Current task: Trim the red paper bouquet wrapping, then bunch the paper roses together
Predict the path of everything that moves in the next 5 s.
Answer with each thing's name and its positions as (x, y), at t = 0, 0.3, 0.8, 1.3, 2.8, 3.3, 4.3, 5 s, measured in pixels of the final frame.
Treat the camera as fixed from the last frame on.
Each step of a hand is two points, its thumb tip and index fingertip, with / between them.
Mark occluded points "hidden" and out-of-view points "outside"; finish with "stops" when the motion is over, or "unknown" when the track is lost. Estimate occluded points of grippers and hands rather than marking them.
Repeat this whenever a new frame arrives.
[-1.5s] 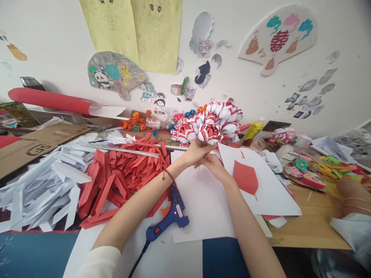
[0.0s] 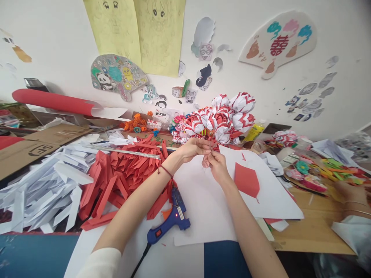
left hand: (214, 153)/(215, 146) (215, 152)/(214, 147) (214, 153)/(216, 148) (215, 148)/(213, 147) (210, 139)/(209, 134) (212, 142)/(213, 137) (218, 146)/(212, 149) (217, 144)/(214, 147)

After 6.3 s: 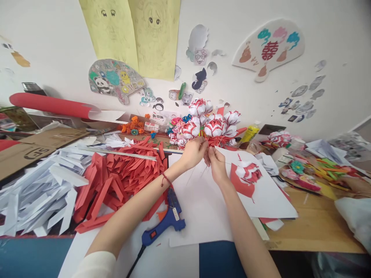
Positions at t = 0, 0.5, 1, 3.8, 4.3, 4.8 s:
left hand: (206, 142)/(206, 149) (210, 143)/(208, 154) (207, 139)/(211, 147) (200, 134)/(201, 132) (200, 140)/(199, 145) (196, 142)/(194, 144)
right hand: (211, 148)/(207, 155) (211, 146)/(208, 151) (219, 145)/(215, 151) (222, 133)/(219, 148) (216, 139)/(211, 147) (214, 141)/(207, 150)

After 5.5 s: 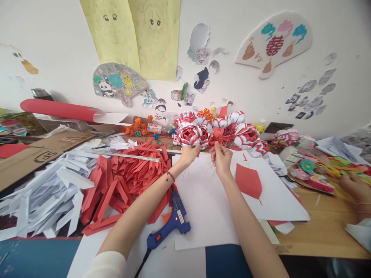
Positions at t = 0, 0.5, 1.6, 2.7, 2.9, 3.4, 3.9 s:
bunch of red and white paper roses: (218, 131) (218, 130) (218, 131) (231, 129) (233, 129) (238, 127) (246, 133)
left hand: (202, 143)/(197, 155) (199, 138)/(199, 151) (205, 149)/(203, 158) (200, 138)/(198, 150) (202, 137)/(199, 149) (212, 136)/(207, 149) (218, 146)/(215, 154)
right hand: (218, 142)/(211, 152) (219, 142)/(212, 152) (201, 144)/(199, 147) (223, 140)/(220, 141) (224, 140)/(222, 142) (224, 140)/(221, 138) (224, 141)/(225, 139)

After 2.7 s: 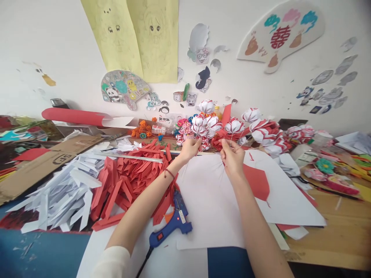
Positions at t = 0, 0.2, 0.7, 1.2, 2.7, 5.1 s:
bunch of red and white paper roses: (233, 128) (235, 128) (240, 125) (249, 131) (214, 98) (212, 117)
left hand: (202, 138)/(200, 151) (204, 137)/(202, 149) (214, 136)/(209, 149) (220, 146)/(218, 154) unknown
right hand: (224, 140)/(221, 141) (226, 140)/(224, 141) (225, 139)/(223, 138) (225, 141)/(227, 139) (210, 109)/(218, 103) (212, 132)/(215, 131)

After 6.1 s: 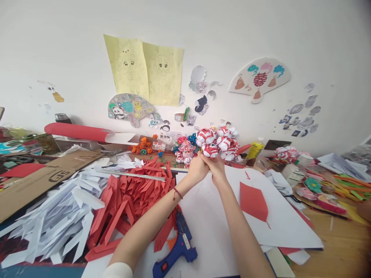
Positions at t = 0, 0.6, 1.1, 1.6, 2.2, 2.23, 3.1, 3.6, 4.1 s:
bunch of red and white paper roses: (217, 142) (226, 144) (226, 147) (229, 146) (238, 147) (239, 147) (225, 147) (229, 150) (231, 152)
left hand: (209, 163)/(210, 161) (218, 164)/(219, 160) (221, 175)/(224, 161) (222, 170)/(218, 173) (215, 156)/(216, 163) (213, 153)/(214, 160) (211, 155)/(210, 160) (202, 144)/(201, 148) (218, 156)/(220, 138)
right hand: (202, 156)/(206, 152) (215, 151)/(216, 150) (215, 154)/(214, 152) (217, 154)/(217, 152) (223, 153)/(225, 152) (224, 153)/(225, 152) (207, 160)/(208, 155) unknown

